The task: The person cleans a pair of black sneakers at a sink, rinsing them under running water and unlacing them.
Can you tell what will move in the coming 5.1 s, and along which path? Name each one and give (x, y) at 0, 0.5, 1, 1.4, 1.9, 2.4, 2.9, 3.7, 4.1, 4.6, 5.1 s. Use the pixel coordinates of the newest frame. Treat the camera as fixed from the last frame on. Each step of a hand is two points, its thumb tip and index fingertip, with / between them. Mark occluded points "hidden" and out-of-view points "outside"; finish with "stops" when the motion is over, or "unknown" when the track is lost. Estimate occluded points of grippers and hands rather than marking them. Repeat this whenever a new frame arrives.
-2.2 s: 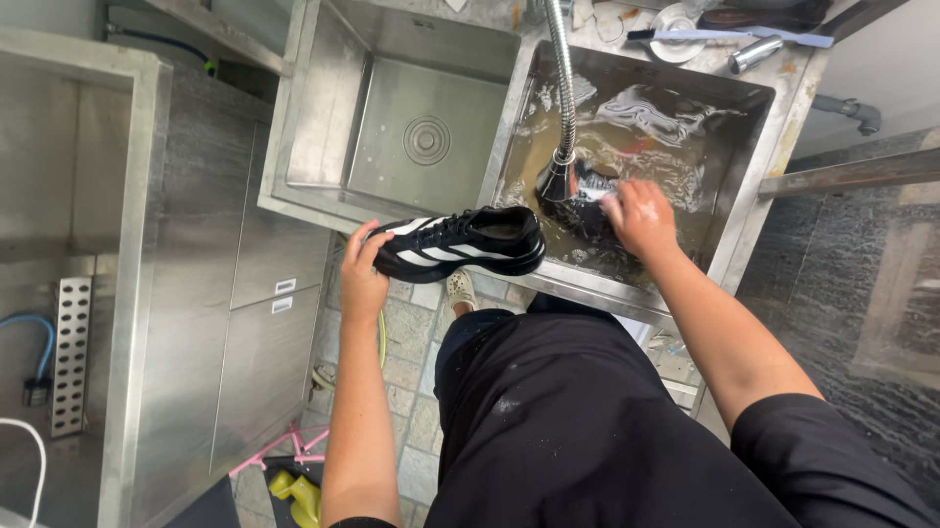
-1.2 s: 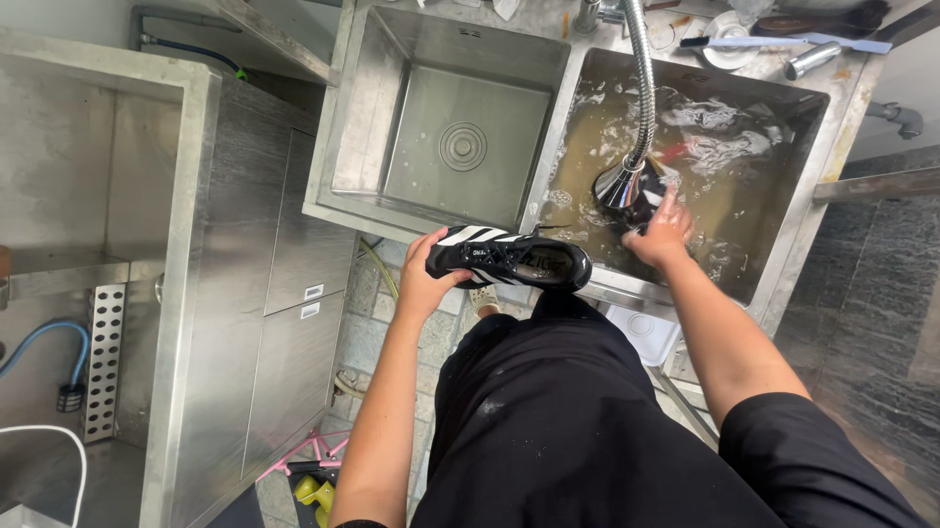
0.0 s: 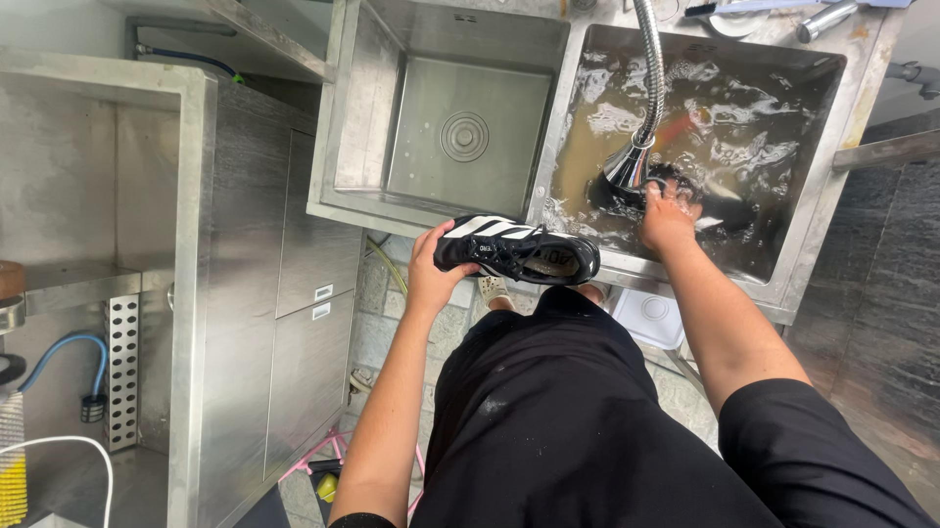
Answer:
black sneaker with white stripes: (517, 252) (518, 253) (514, 248) (507, 246) (501, 244) (489, 244) (497, 241) (499, 231) (502, 230) (493, 230) (490, 241)
black sneaker with white stripes: (668, 201) (682, 205) (591, 117) stops
left hand: (478, 269)/(451, 224) (478, 270)/(451, 225) (477, 260)/(461, 229) (537, 254)/(536, 240) (417, 200)/(417, 194) (521, 262)/(509, 259) (506, 274)/(513, 278) (516, 245)/(515, 241) (444, 260)/(442, 257) (505, 250)/(499, 248) (490, 261)/(489, 263)
right hand: (648, 222)/(651, 179) (625, 217)/(644, 181) (645, 204)/(655, 181) (565, 263)/(565, 234) (564, 259)/(556, 231) (524, 253)/(516, 234) (552, 249)/(540, 223) (547, 244)/(547, 219) (544, 242)/(545, 214) (529, 246)/(523, 213) (527, 242)/(513, 232)

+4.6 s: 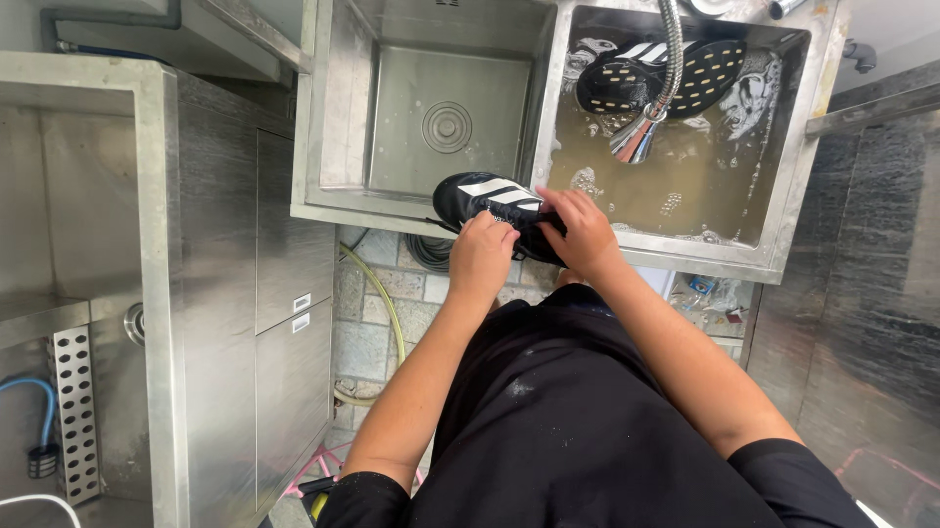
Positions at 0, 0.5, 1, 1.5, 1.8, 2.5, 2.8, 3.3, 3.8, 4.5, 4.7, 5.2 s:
black sneaker with white stripes: (507, 213) (506, 225) (500, 219) (504, 215) (518, 238) (502, 231) (504, 229) (502, 227) (499, 222) (510, 206) (510, 206) (502, 203)
left hand: (520, 232)/(514, 231) (509, 245)/(507, 247) (425, 216)/(421, 210) (526, 240)/(528, 244) (480, 196)/(492, 200) (535, 242)/(531, 242) (490, 190)/(497, 186) (519, 236)/(507, 229) (528, 228)/(515, 235) (509, 266)/(519, 271) (476, 221)/(479, 258) (536, 218)/(519, 212)
right hand: (545, 226)/(539, 192) (542, 222)/(530, 213) (542, 221)/(534, 203) (535, 260)/(528, 230) (531, 268)/(536, 256) (559, 188)/(553, 195) (512, 243)/(519, 238) (547, 216)/(562, 161) (533, 215)/(556, 154) (556, 195)/(559, 179) (557, 199)/(549, 188) (537, 203)/(531, 191)

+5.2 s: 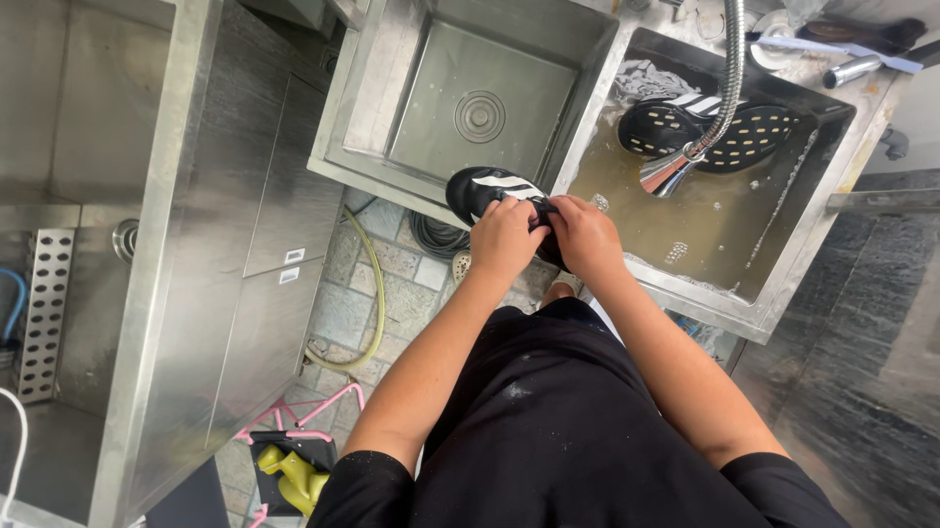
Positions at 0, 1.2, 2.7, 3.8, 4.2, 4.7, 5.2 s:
black sneaker with white stripes: (519, 210) (508, 214) (507, 233) (515, 218) stops
left hand: (548, 233)/(533, 222) (542, 258)/(545, 262) (457, 147)/(457, 156) (520, 234)/(516, 229) (518, 213)/(511, 211) (515, 228)/(498, 223) (505, 244)/(500, 238)
right hand: (553, 218)/(550, 205) (547, 217)/(537, 200) (534, 268)/(524, 252) (501, 263)/(522, 249) (502, 258)/(520, 255) (528, 241)/(532, 220) (527, 204)/(530, 204)

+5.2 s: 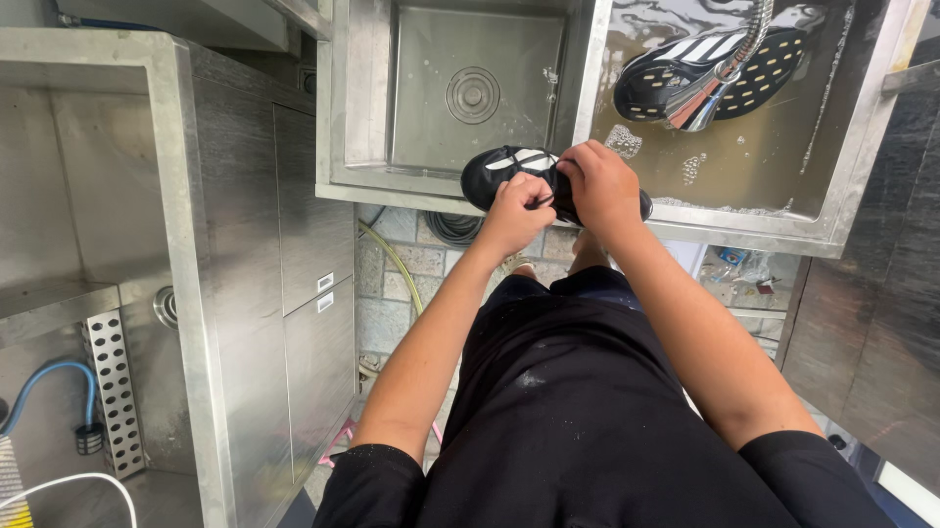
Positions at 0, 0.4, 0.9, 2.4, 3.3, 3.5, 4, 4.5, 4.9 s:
left hand: (548, 214)/(541, 209) (538, 196)/(543, 200) (571, 181)/(555, 161) (527, 270)/(523, 259) (552, 207)/(540, 199) (550, 220)/(542, 218) (512, 137)/(521, 149) (539, 166)/(540, 171) (536, 161)/(536, 163)
right hand: (563, 165)/(566, 164) (560, 172)/(551, 155) (568, 182)/(563, 169) (558, 173)/(554, 161) (552, 178)/(549, 169) (553, 179)/(549, 172) (544, 202)/(544, 180) (561, 179)/(554, 176) (552, 181)/(556, 170)

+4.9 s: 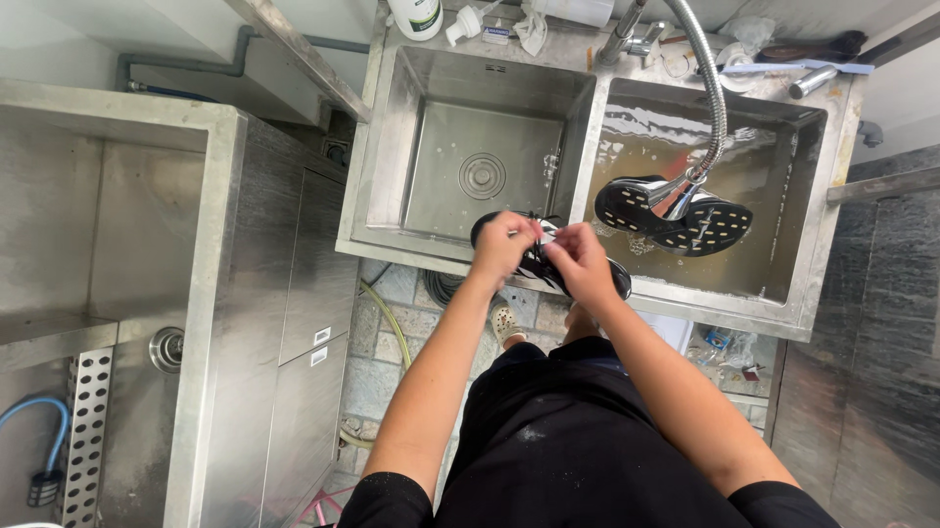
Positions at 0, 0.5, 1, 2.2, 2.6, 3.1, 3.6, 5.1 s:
left hand: (536, 227)/(536, 229) (564, 262)/(555, 250) (514, 245)/(518, 236) (506, 277)/(511, 281) (456, 261)/(466, 254) (410, 294)/(410, 311) (528, 262)/(518, 259) (516, 250)/(517, 243)
right hand: (549, 246)/(554, 236) (604, 221)/(609, 213) (567, 266)/(555, 222) (562, 225)/(560, 221) (560, 224)/(555, 218) (559, 224)/(554, 219) (552, 234)/(549, 228) (549, 240)/(544, 230)

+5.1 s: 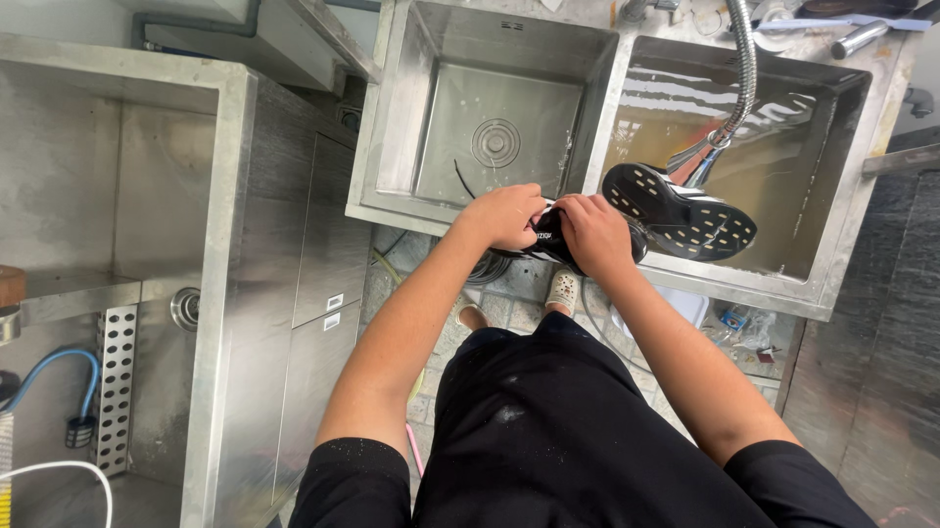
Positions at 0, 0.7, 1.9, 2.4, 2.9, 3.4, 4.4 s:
left hand: (528, 228)/(530, 220) (553, 199)/(538, 196) (513, 168)/(513, 170) (559, 231)/(551, 218) (538, 195)/(528, 194) (544, 241)/(529, 242) (481, 230)/(460, 197)
right hand: (563, 218)/(559, 208) (543, 231)/(558, 219) (541, 231)/(544, 229) (606, 190)/(606, 188) (542, 225)/(549, 227) (591, 254)/(563, 218) (603, 229)/(579, 213)

